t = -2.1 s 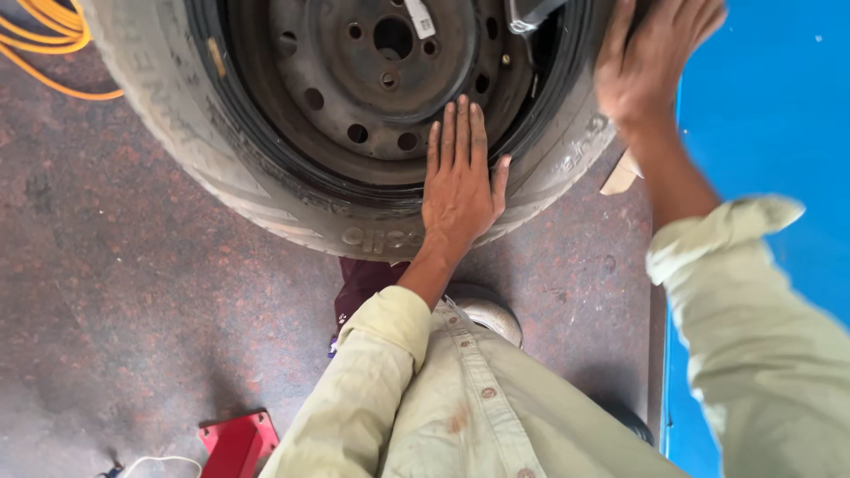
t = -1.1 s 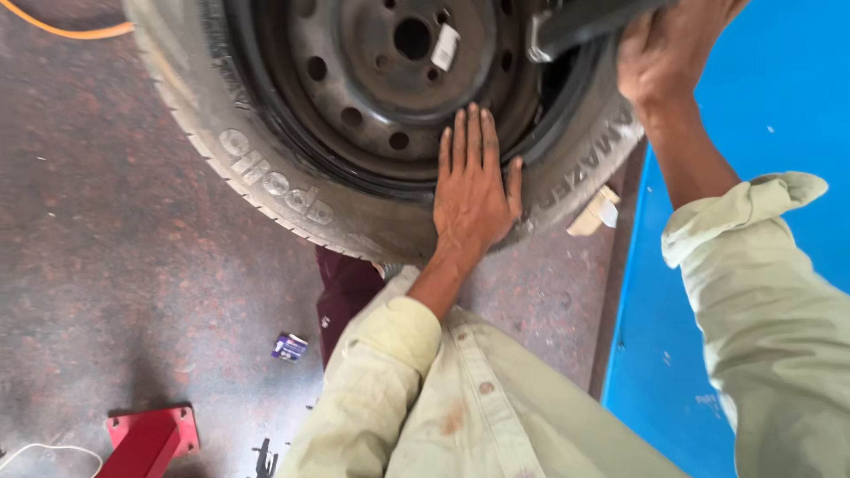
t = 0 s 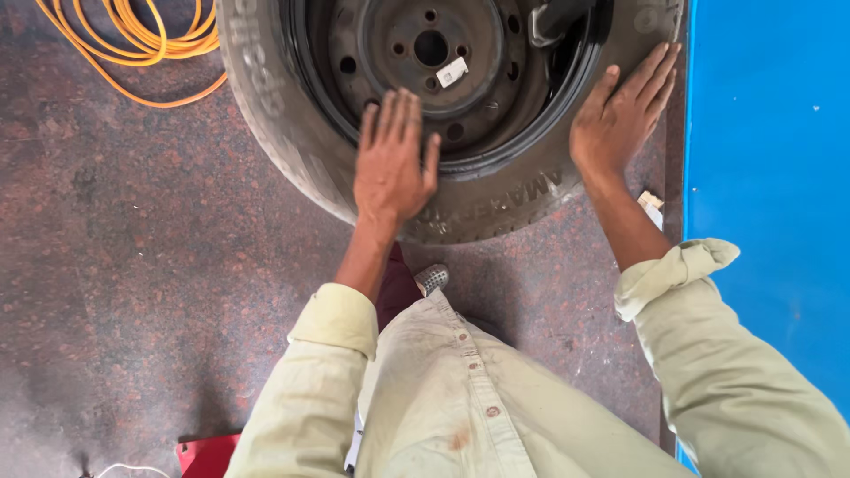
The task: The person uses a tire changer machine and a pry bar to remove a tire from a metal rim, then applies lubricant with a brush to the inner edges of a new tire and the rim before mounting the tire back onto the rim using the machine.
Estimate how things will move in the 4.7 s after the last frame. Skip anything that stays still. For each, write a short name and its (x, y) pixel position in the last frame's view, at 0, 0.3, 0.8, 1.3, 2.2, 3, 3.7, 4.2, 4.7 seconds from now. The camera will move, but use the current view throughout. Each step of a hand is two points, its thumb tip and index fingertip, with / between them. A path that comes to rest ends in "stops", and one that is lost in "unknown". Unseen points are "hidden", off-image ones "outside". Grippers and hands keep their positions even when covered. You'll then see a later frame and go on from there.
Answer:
black tire on steel rim: (432, 50) (435, 50) (415, 85) (429, 115) (420, 125) (418, 143) (439, 148) (429, 130) (427, 148)
left hand: (433, 136)/(410, 92) (373, 131)/(329, 106) (184, 123)/(226, 97) (202, 141)/(200, 143) (542, 243)/(521, 202) (464, 281)/(464, 240) (437, 276)/(440, 226) outside (512, 81)/(499, 70)
right hand: (614, 73)/(665, 47) (594, 86)/(635, 66) (606, 67)/(651, 51) (614, 161)/(640, 137) (593, 180)/(633, 163) (556, 325)/(491, 315) (488, 315)/(449, 320) (456, 316)/(427, 310) (423, 334)/(417, 329)

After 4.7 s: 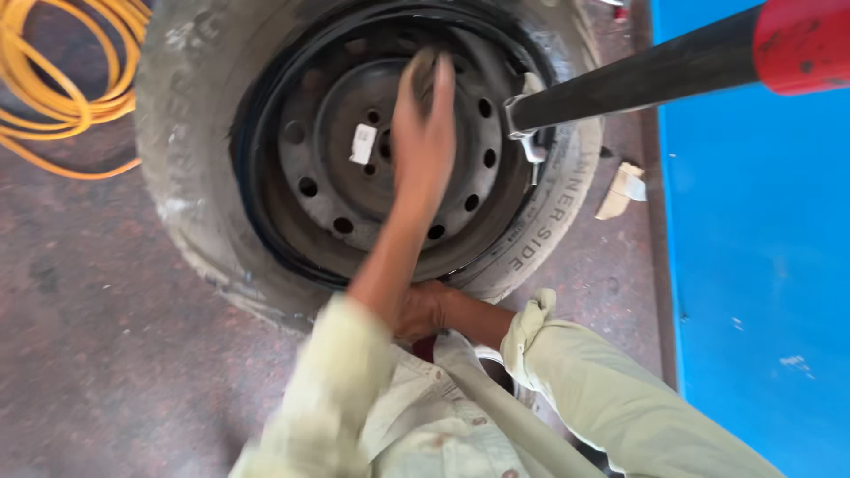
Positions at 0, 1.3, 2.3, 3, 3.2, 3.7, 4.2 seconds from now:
black tire on steel rim: (382, 143) (347, 121) (378, 115) (390, 95) (387, 112) (378, 102) (375, 116)
left hand: (439, 73)/(430, 58) (113, 226)/(55, 196) (464, 226)/(423, 191) (464, 201)/(442, 167) (455, 212)/(436, 176) (489, 197)/(448, 167) (446, 226)/(404, 192)
right hand: (403, 336)/(399, 331) (183, 266)/(144, 227) (542, 152)/(588, 120) (583, 87)/(619, 54) (563, 115)/(611, 80) (540, 142)/(587, 128) (539, 118)/(587, 87)

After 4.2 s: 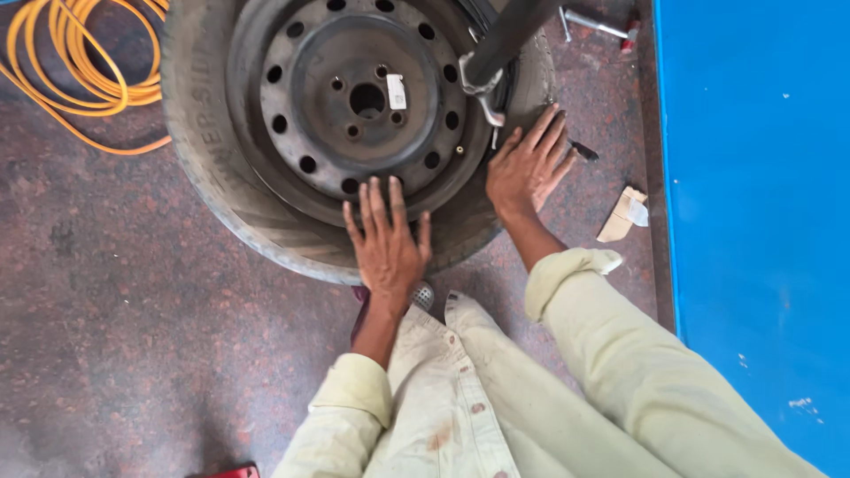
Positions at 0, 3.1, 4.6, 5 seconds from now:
black tire on steel rim: (365, 100) outside (340, 82) (566, 146)
red and black tire changer mounting arm: (511, 33) outside hidden hidden
right hand: (516, 127)/(557, 100) outside (421, 112)/(434, 92) (162, 83)/(160, 69)

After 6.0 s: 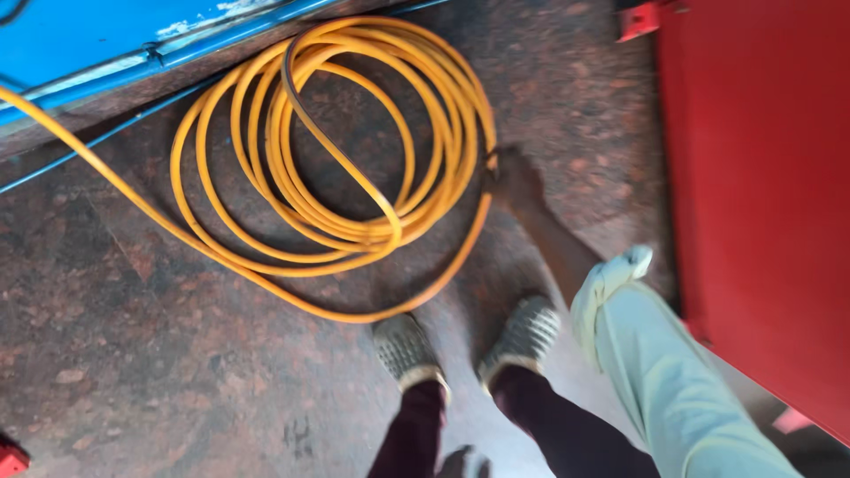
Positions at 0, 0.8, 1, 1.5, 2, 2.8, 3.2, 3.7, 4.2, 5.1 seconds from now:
orange air hose: (339, 162) (401, 177) (443, 188) (640, 267) (347, 302) (478, 260) (508, 224) (527, 214) (449, 168) hidden
left hand: (464, 419)/(459, 406) (644, 294)/(592, 229) outside outside outside (561, 141)/(558, 7) outside outside outside outside
right hand: (486, 165)/(497, 152) (789, 447)/(832, 416) outside outside outside outside outside outside (841, 476)/(847, 461) unknown

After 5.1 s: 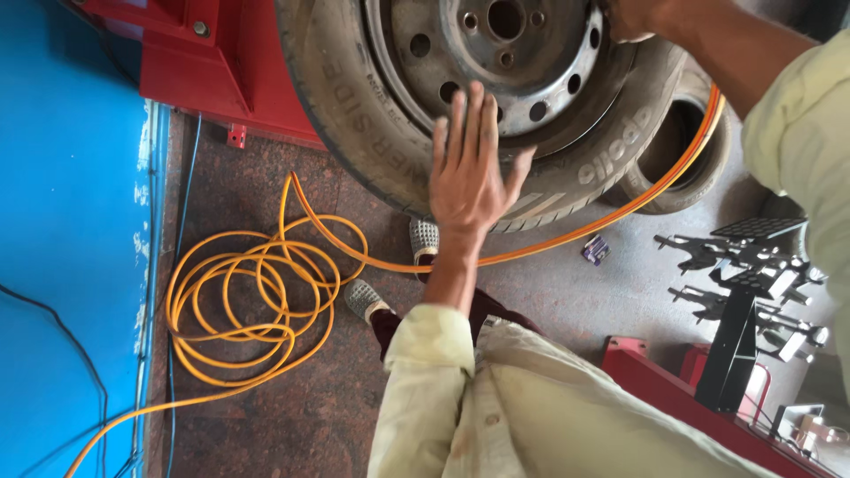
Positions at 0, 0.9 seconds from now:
left hand: (527, 143)/(484, 90) (518, 135)/(469, 100)

